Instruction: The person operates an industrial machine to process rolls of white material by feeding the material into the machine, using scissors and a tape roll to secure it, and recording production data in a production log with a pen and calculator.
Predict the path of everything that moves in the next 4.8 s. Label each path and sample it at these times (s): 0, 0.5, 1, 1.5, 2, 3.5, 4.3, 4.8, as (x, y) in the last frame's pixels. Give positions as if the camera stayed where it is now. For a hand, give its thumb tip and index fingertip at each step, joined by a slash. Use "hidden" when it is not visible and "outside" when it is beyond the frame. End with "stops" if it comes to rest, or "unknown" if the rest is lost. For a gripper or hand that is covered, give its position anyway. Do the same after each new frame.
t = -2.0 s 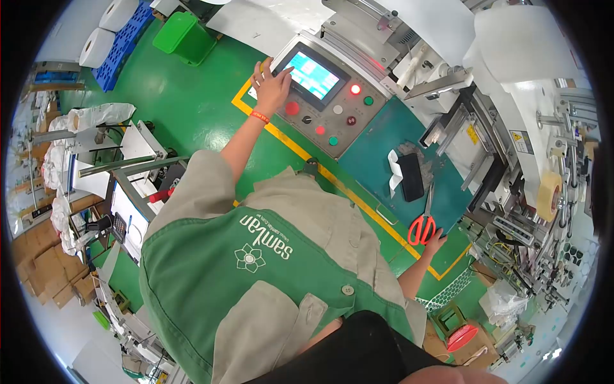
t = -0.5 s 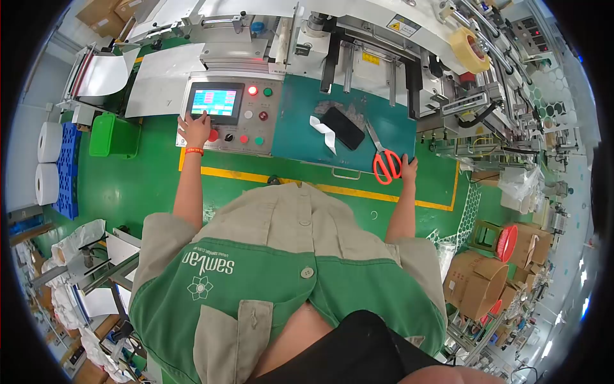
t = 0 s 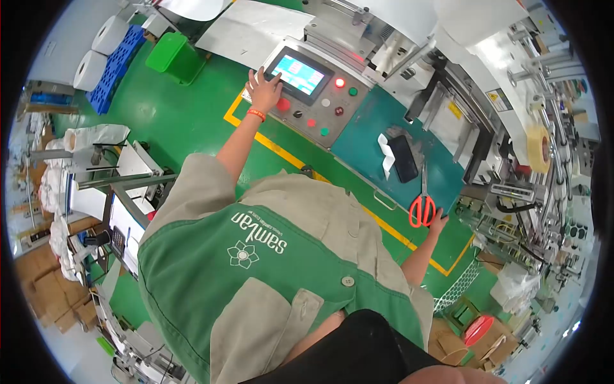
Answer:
left hand: (281, 85)/(281, 75) (277, 79)/(276, 73) (284, 68)/(285, 62) (283, 82)/(283, 72) (275, 79)/(275, 76) (285, 61)/(283, 61) (276, 82)/(276, 74) (284, 67)/(285, 60)

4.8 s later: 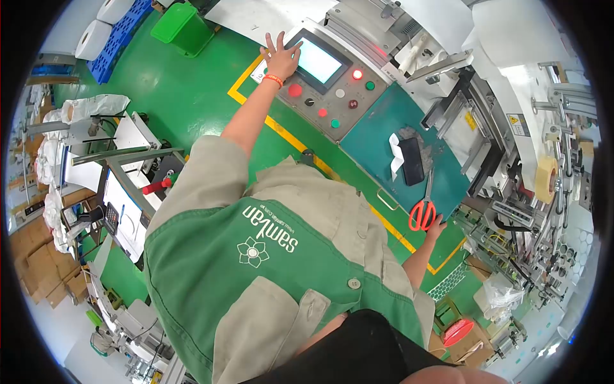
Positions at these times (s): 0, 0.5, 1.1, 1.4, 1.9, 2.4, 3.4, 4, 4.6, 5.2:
blue ballpoint pen: (121, 214) (121, 214) (121, 214) (121, 214) (121, 214) (121, 214) (85, 204) (101, 191) (105, 189) (105, 188)
left hand: (300, 51)/(302, 43) (317, 84)/(320, 74) (323, 84)/(325, 73) (276, 119)/(268, 101) (185, 178)/(161, 178) (142, 204)/(130, 214) (120, 203)/(117, 208) (114, 195)/(110, 194) stops
right hand: (442, 213)/(446, 218) (441, 213)/(446, 218) (441, 213)/(446, 218) (444, 204)/(454, 202) (167, 139)/(155, 138) (112, 210)/(112, 217) (82, 208)/(89, 212) (105, 203)/(104, 198) stops

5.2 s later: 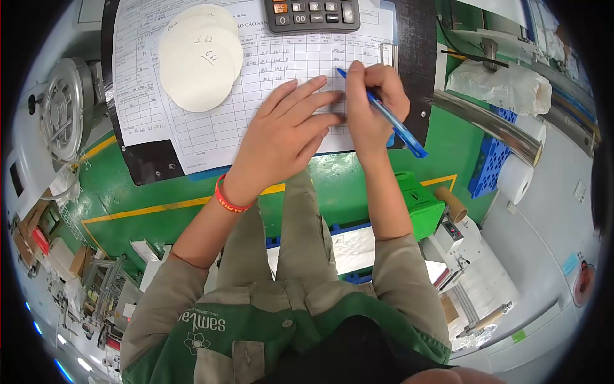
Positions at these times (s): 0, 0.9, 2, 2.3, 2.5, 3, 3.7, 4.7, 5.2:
blue ballpoint pen: (384, 113) (384, 115) (364, 83) (326, 63) (356, 45) (330, 63) (363, 73) (352, 94) (307, 113)
stack of white paper discs: (201, 59) (201, 59) (201, 59) (201, 59) (201, 59) (201, 59) (201, 59) (179, 60) (177, 62)
left hand: (324, 128)/(331, 123) (323, 127)/(331, 122) (309, 134)/(325, 133) (310, 136)/(324, 133) (311, 133)/(326, 133) (311, 133)/(325, 132) (311, 133)/(323, 133) (208, 129)/(225, 123) (206, 127)/(224, 123)
right hand: (357, 66)/(364, 89) (360, 66)/(365, 89) (334, 45)/(328, 42) (286, 36)/(290, 28) (313, 14)/(312, 4) (298, 34)/(296, 25) (332, 42)/(335, 26) (299, 71)/(322, 79) (261, 72)/(273, 94)

